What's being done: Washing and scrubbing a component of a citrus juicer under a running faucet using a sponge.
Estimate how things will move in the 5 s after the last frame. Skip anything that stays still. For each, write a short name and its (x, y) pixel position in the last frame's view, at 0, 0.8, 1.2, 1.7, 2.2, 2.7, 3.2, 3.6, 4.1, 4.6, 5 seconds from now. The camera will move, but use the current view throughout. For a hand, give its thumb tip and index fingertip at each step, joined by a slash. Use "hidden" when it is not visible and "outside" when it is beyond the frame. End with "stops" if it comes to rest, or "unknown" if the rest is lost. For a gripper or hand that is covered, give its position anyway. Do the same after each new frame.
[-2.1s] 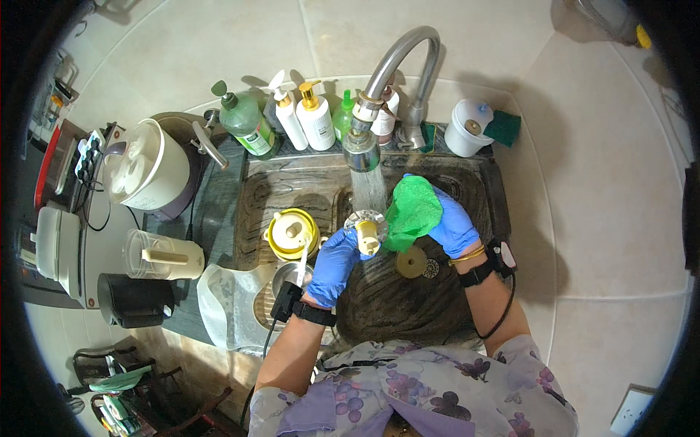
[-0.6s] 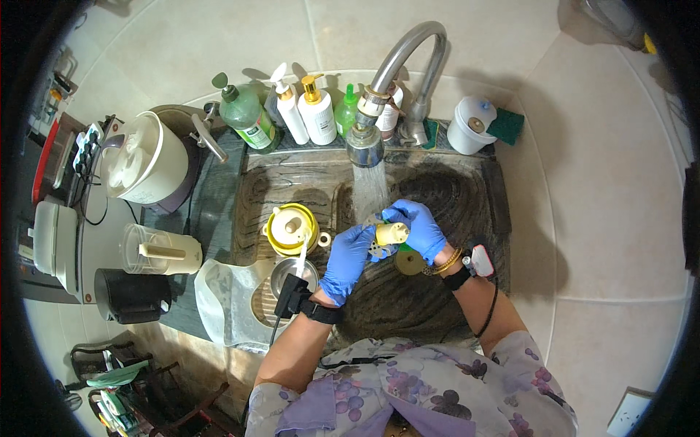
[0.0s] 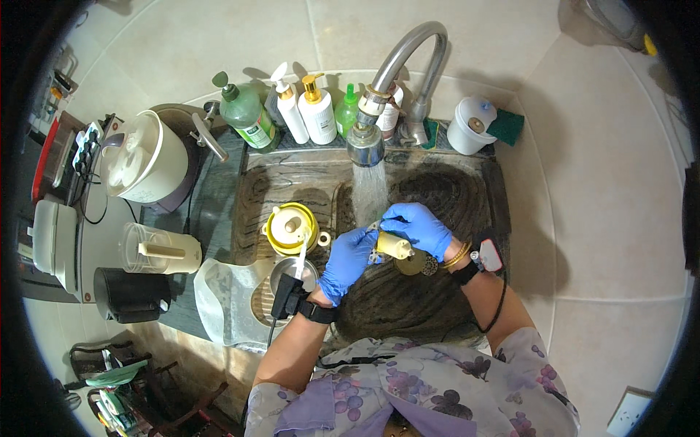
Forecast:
perforated metal juicer disc with cream spindle: (388, 244) (369, 230) (374, 233) (377, 218) (368, 223) (377, 222) (380, 229) (381, 221) (368, 210) (378, 219) (384, 213)
green scrubbing cloth: (414, 224) (427, 195) (387, 216) (387, 203) (390, 202) (384, 216) (389, 208) (387, 218) (411, 206) (394, 214) (399, 223)
left hand: (375, 234)/(379, 236) (353, 224)/(361, 225) (361, 223)/(367, 225) (367, 225)/(372, 226) (356, 226)/(366, 225) (363, 225)/(372, 226) (364, 227)/(371, 229) (367, 224)/(375, 223) (352, 209)/(361, 207) (359, 211)/(364, 209) (370, 222)/(378, 223)
right hand: (384, 225)/(385, 225) (431, 193)/(416, 183) (383, 225)/(375, 212) (380, 205)/(375, 200) (391, 195)/(381, 189) (376, 206)/(370, 204) (386, 204)/(379, 202) (379, 204)/(374, 202) (418, 181)/(403, 187) (384, 209)/(379, 204) (392, 201)/(386, 201)

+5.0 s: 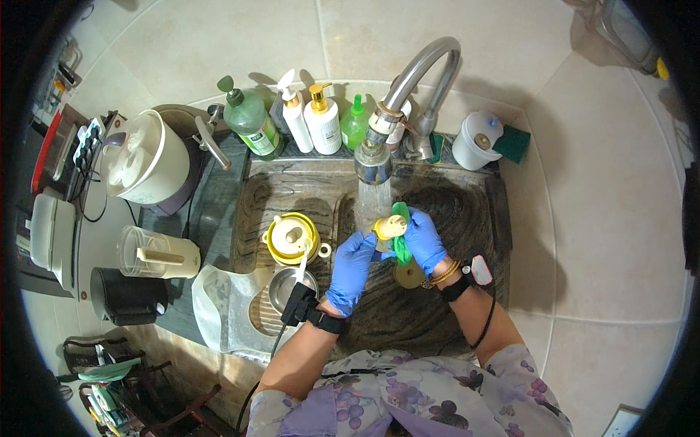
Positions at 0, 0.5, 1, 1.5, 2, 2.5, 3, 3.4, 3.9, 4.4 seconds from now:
perforated metal juicer disc with cream spindle: (387, 228) (391, 248) (384, 240) (382, 248) (382, 242) (382, 246) (361, 235) (371, 233) (379, 256) (371, 235)
green scrubbing cloth: (401, 238) (394, 227) (397, 223) (403, 222) (387, 224) (383, 228) (395, 231) (394, 222) (370, 234) (406, 246)
left hand: (373, 237)/(381, 238) (375, 238)/(378, 241) (370, 241)/(376, 238) (366, 239)/(369, 240) (370, 234)/(373, 237) (367, 232)/(369, 233) (345, 230)/(350, 229) (352, 229)/(355, 222) (366, 245)/(370, 241) (355, 221)/(357, 224)
right hand: (395, 216)/(390, 215) (393, 229)/(391, 228) (395, 221)/(388, 217) (399, 218)/(392, 213) (384, 226)/(382, 221) (381, 227)/(378, 220) (394, 199)/(386, 196) (395, 198)/(387, 190) (372, 238)/(375, 233) (396, 231)/(401, 218)

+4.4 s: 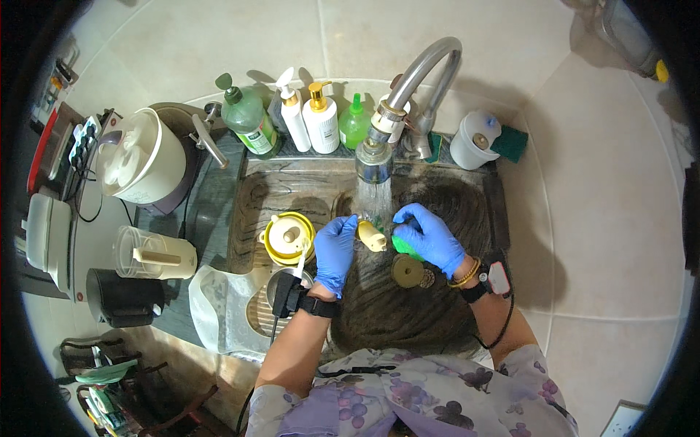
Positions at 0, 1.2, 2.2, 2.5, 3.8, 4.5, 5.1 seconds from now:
perforated metal juicer disc with cream spindle: (370, 234) (378, 216) (355, 228) (362, 236) (368, 248) (372, 249) (377, 255)
green scrubbing cloth: (405, 245) (392, 250) (400, 242) (402, 222) (405, 227) (401, 229) (378, 233)
left hand: (354, 220)/(355, 223) (352, 211)/(360, 209) (339, 226)/(350, 222) (345, 231)/(357, 228) (354, 240)/(364, 242) (356, 240)/(367, 243) (364, 244)/(372, 246)
right hand: (395, 230)/(400, 217) (387, 222)/(390, 203) (402, 212)/(394, 207) (414, 199)/(399, 188) (399, 206)/(395, 209) (398, 208)/(402, 211) (378, 240)/(376, 234)

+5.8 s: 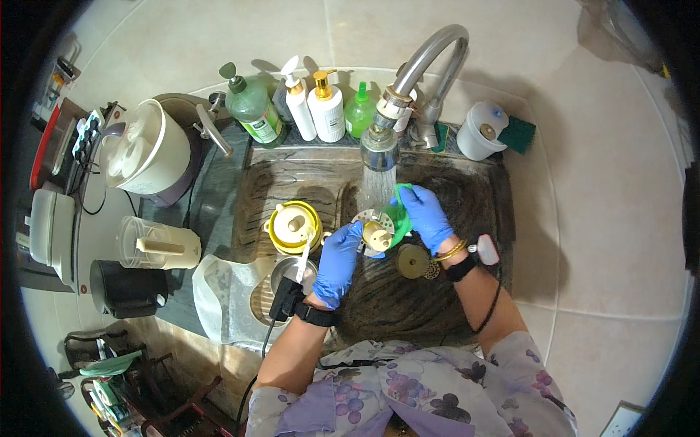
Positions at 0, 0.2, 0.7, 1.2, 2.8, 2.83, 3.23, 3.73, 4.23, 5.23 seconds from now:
perforated metal juicer disc with cream spindle: (374, 233) (371, 232) (376, 227) (368, 204) (377, 217) (374, 215) (371, 210) (376, 220) (374, 218) (372, 226)
green scrubbing cloth: (400, 214) (396, 210) (398, 219) (404, 239) (400, 230) (400, 230) (389, 232) (395, 236) (398, 231) (402, 212)
left hand: (359, 224)/(371, 226) (356, 224)/(367, 228) (359, 218)/(369, 221) (356, 212)/(361, 203) (359, 216)/(365, 214) (359, 216)/(365, 213) (359, 216)/(364, 209) (361, 216)/(363, 215) (365, 220)/(370, 212) (358, 215)/(364, 219)
right hand: (399, 190)/(392, 198) (398, 194)/(387, 200) (393, 194)/(388, 199) (393, 224)/(391, 200) (387, 231)/(395, 209) (388, 229)/(396, 208) (381, 226)/(386, 198) (381, 235)/(379, 207) (385, 232)/(380, 203) (399, 211)/(399, 200)

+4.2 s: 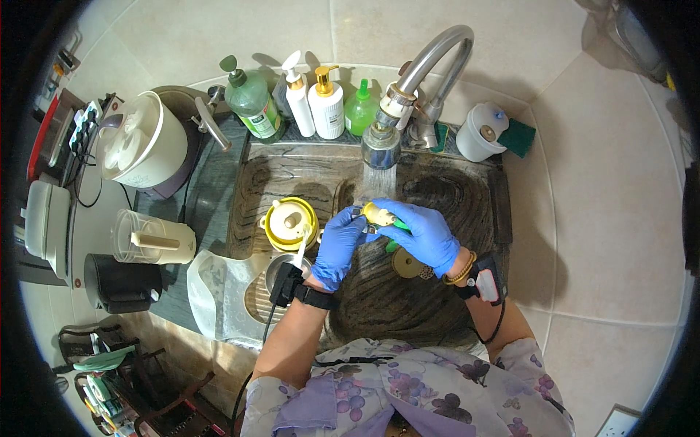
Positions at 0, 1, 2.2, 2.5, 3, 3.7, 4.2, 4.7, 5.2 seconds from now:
perforated metal juicer disc with cream spindle: (374, 216) (371, 224) (360, 223) (377, 246) (384, 247) (371, 236) (363, 233) (370, 230) (374, 232)
green scrubbing cloth: (398, 229) (402, 211) (413, 222) (401, 206) (394, 209) (389, 201) (397, 207) (386, 220) (389, 248)
left hand: (364, 217)/(369, 210) (358, 212)/(363, 217) (349, 216)/(356, 214) (370, 228)/(380, 224) (375, 233)/(381, 233) (361, 222)/(366, 222) (354, 223)/(359, 220) (353, 220)/(360, 220) (361, 223)/(368, 219)
right hand: (385, 230)/(381, 201) (399, 210)/(399, 199) (428, 198)/(423, 195) (415, 188)/(402, 186) (403, 202)/(396, 205) (402, 201)/(401, 198) (414, 191)/(410, 192) (388, 213)/(385, 206) (379, 212)/(380, 215)

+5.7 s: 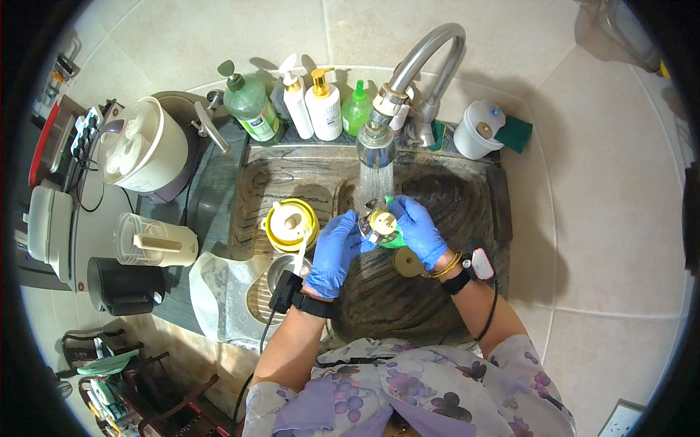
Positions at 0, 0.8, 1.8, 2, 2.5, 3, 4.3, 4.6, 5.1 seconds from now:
perforated metal juicer disc with cream spindle: (380, 223) (370, 219) (381, 234) (374, 226) (377, 222) (380, 230) (384, 206) (392, 201) (385, 203)
green scrubbing cloth: (394, 235) (399, 215) (371, 218) (397, 234) (390, 214) (374, 210) (392, 236) (397, 223) (391, 240)
left hand: (353, 218)/(362, 216) (360, 225)/(369, 222) (362, 225)/(364, 225) (353, 219)/(355, 217) (358, 213)/(363, 212) (358, 217)/(360, 216) (355, 199)/(366, 202) (369, 207)/(375, 209) (361, 205)/(365, 210)
right hand: (390, 205)/(387, 206) (401, 191)/(401, 190) (395, 232)/(377, 218) (401, 228)/(390, 220) (395, 203)/(386, 196) (391, 221)/(376, 212) (390, 214)/(393, 192) (396, 207)/(402, 189) (389, 213)/(404, 194)

